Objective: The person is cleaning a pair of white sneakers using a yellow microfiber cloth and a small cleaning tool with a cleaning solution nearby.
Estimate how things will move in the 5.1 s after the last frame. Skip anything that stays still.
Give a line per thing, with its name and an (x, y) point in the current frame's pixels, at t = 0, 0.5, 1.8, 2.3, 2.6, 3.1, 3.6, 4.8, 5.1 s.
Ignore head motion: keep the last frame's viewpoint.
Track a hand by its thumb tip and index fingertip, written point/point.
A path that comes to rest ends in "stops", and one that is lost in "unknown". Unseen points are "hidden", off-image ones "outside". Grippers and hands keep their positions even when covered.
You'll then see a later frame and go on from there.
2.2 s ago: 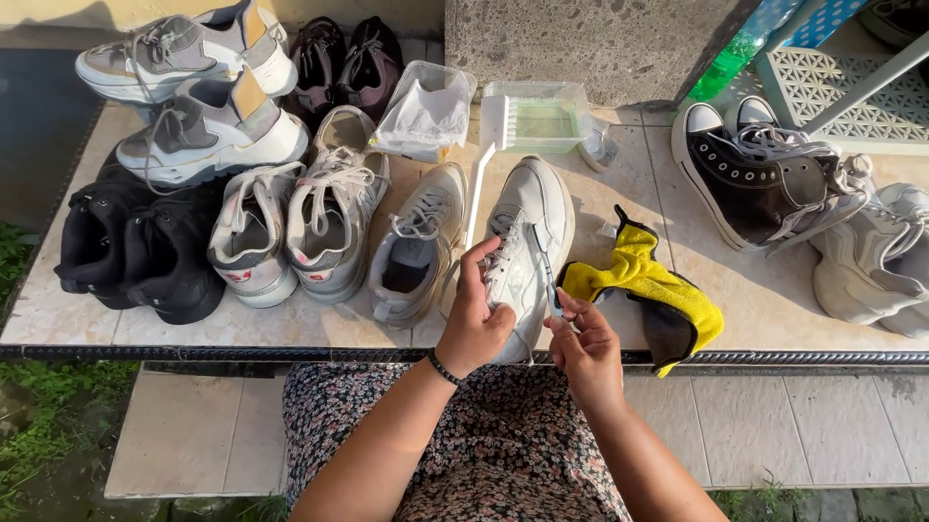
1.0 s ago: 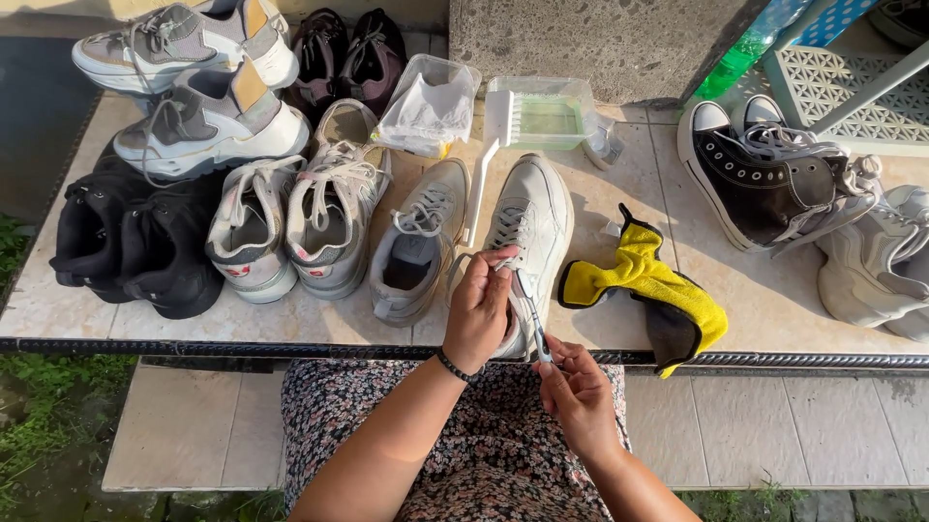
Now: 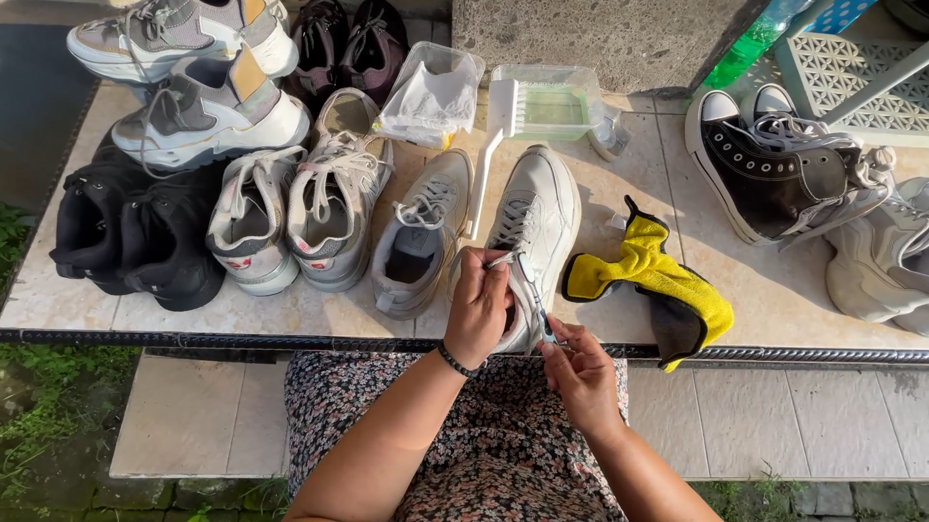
toothbrush: (541, 312) (541, 308) (545, 330) (556, 341) (559, 321) (556, 318) (553, 316) (549, 305) (552, 293)
left hand: (502, 267)/(505, 267) (501, 265)/(501, 269) (481, 256)/(496, 242) (517, 274)/(496, 244) (514, 273)/(485, 246) (502, 277)/(474, 243) (508, 283)/(489, 249) (504, 281)/(477, 244) (510, 283)/(486, 245)
right hand: (545, 349)/(548, 318) (545, 345)/(548, 314) (555, 372)/(554, 345) (573, 380)/(566, 355) (578, 359)/(572, 334) (575, 355)/(564, 342) (568, 350)/(563, 326) (561, 334)/(557, 314) (567, 323)/(563, 302)

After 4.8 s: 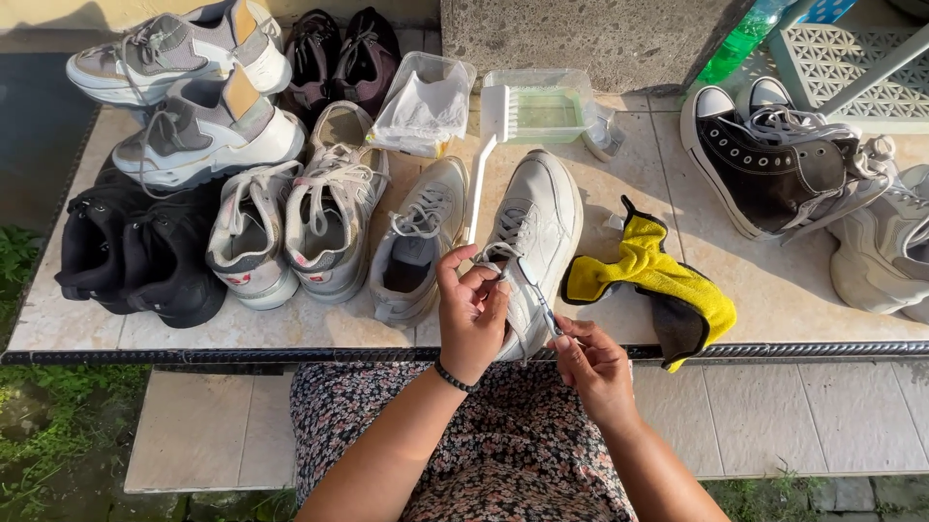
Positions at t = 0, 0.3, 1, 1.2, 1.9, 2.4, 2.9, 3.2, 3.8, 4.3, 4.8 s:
toothbrush: (547, 309) (549, 296) (559, 302) (556, 336) (544, 308) (541, 317) (542, 325) (548, 343) (547, 292) (549, 280) (543, 274)
left hand: (500, 287)/(472, 251) (506, 289)/(480, 252) (501, 286)/(477, 245) (506, 284)/(486, 248) (505, 287)/(490, 251) (503, 289)/(490, 248) (503, 290)/(495, 250) (495, 280)/(482, 246) (510, 284)/(492, 257) (496, 285)/(478, 255) (505, 291)/(482, 255)
right hand: (561, 337)/(555, 318) (566, 326)/(561, 305) (574, 340)/(570, 312) (572, 373)/(567, 342) (554, 339)/(551, 312) (551, 347)/(548, 320) (556, 359)/(553, 330) (564, 375)/(558, 347) (562, 328)/(558, 301) (568, 316)/(562, 289) (561, 310)/(556, 284)

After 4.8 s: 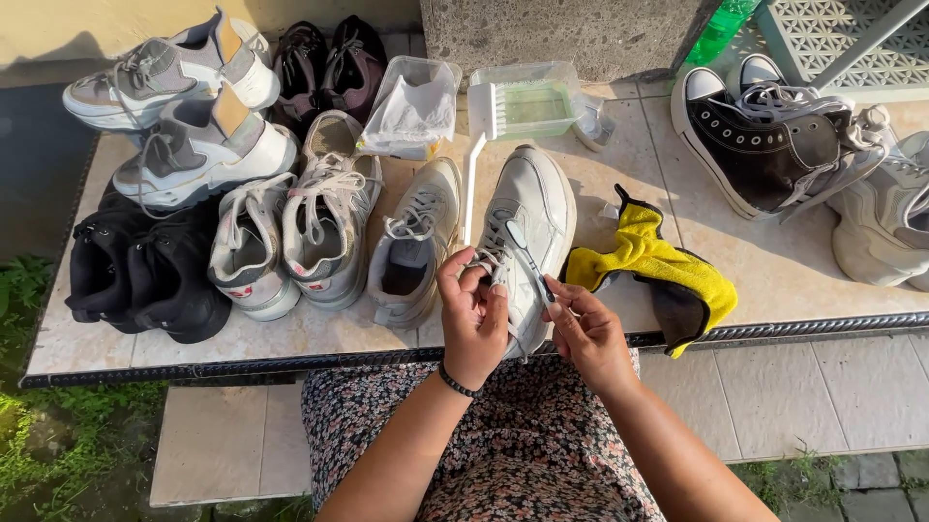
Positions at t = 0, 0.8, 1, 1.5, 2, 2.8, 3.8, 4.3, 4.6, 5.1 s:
toothbrush: (537, 271) (545, 293) (545, 280) (564, 300) (558, 299) (573, 263) (556, 257) (548, 263) (540, 325) (540, 324)
right hand: (557, 305)/(551, 280) (571, 326)/(560, 302) (566, 311)/(557, 288) (586, 335)/(577, 306) (582, 335)/(572, 306) (594, 302)/(589, 268) (572, 296)/(570, 263) (563, 302)/(561, 268) (555, 365)/(550, 329) (556, 363)/(549, 328)

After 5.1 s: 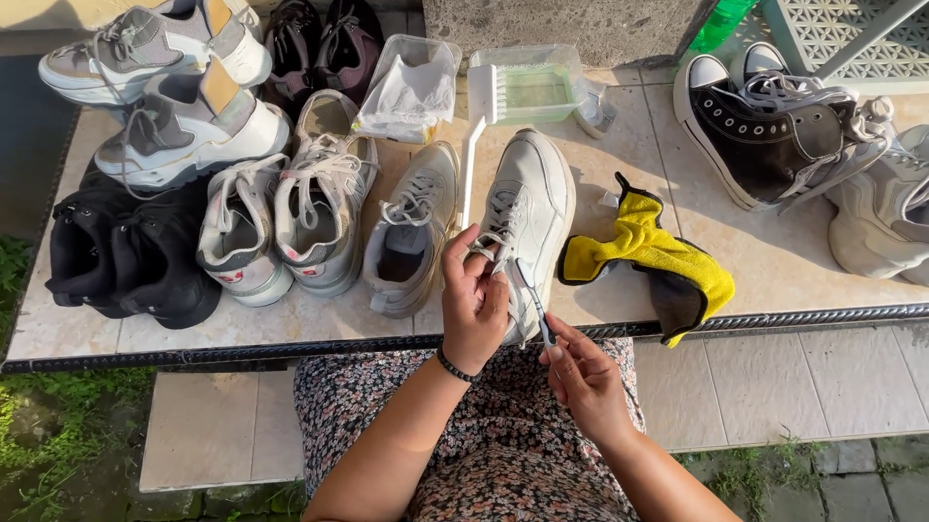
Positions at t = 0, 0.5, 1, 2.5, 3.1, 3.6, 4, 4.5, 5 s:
white sneaker: (524, 228) (528, 230) (531, 230) (524, 231) (514, 234) (516, 234) (511, 233) (504, 230) (504, 229)
toothbrush: (540, 313) (551, 309) (564, 317) (536, 332) (552, 327) (551, 326) (536, 305) (523, 312) (530, 314)
left hand: (495, 276)/(481, 233) (503, 283)/(475, 232) (509, 277)/(473, 232) (489, 263)/(476, 235) (499, 281)/(499, 238) (512, 284)/(501, 236) (502, 290)/(483, 231) (492, 288)/(470, 228) (494, 290)/(467, 235)
right hand: (556, 352)/(549, 318) (566, 346)/(560, 312) (584, 357)/(577, 323) (550, 363)/(543, 334) (568, 364)/(563, 332) (567, 360)/(560, 328) (551, 338)/(543, 310) (539, 345)/(532, 316) (548, 348)/(538, 319)

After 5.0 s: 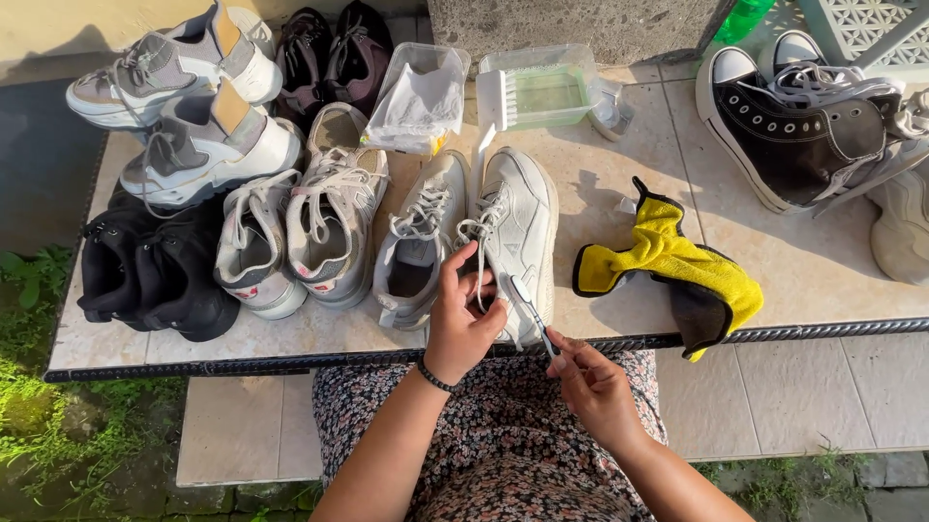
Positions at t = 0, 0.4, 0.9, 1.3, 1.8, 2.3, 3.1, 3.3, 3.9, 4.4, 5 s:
toothbrush: (541, 326) (527, 312) (529, 326) (526, 308) (537, 286) (539, 290) (540, 327) (540, 286) (533, 306) (542, 297) (557, 238)
left hand: (503, 304)/(474, 248) (501, 305)/(484, 253) (497, 309)/(478, 250) (496, 317)/(480, 249) (488, 312)/(480, 247) (498, 316)/(496, 243) (491, 321)/(486, 245) (495, 324)/(492, 248) (495, 323)/(485, 255) (494, 326)/(490, 252) (496, 332)/(492, 259)
right hand: (559, 362)/(550, 331) (546, 348)/(538, 362) (547, 361)/(537, 330) (542, 342)/(533, 313) (554, 318)/(548, 288) (556, 323)/(549, 295) (559, 362)/(550, 334) (558, 320)/(550, 293) (544, 338)/(533, 317) (561, 333)/(555, 305) (574, 276)/(564, 248)

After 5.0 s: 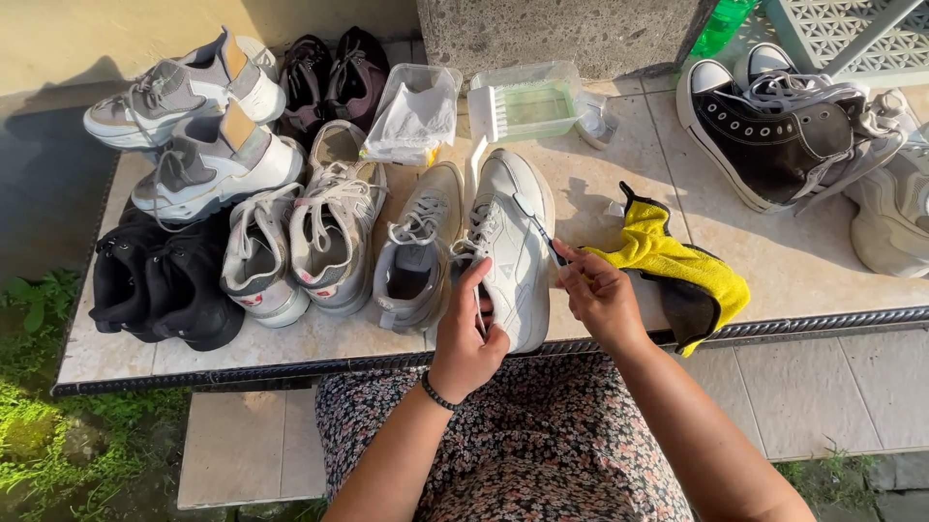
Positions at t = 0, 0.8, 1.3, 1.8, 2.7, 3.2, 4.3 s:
toothbrush: (547, 239) (572, 281) (539, 331) (539, 325) (543, 277) (541, 273) (574, 191)
left hand: (492, 329)/(486, 259) (474, 311)/(471, 243) (482, 307)/(480, 252) (480, 312)/(477, 244) (492, 315)/(492, 248) (495, 318)/(494, 250) (497, 320)/(499, 254)
right hand: (565, 275)/(555, 249) (591, 308)/(581, 277) (551, 370)/(547, 334) (559, 361)/(549, 328) (566, 313)/(556, 284) (566, 311)/(553, 280) (583, 216)/(578, 191)

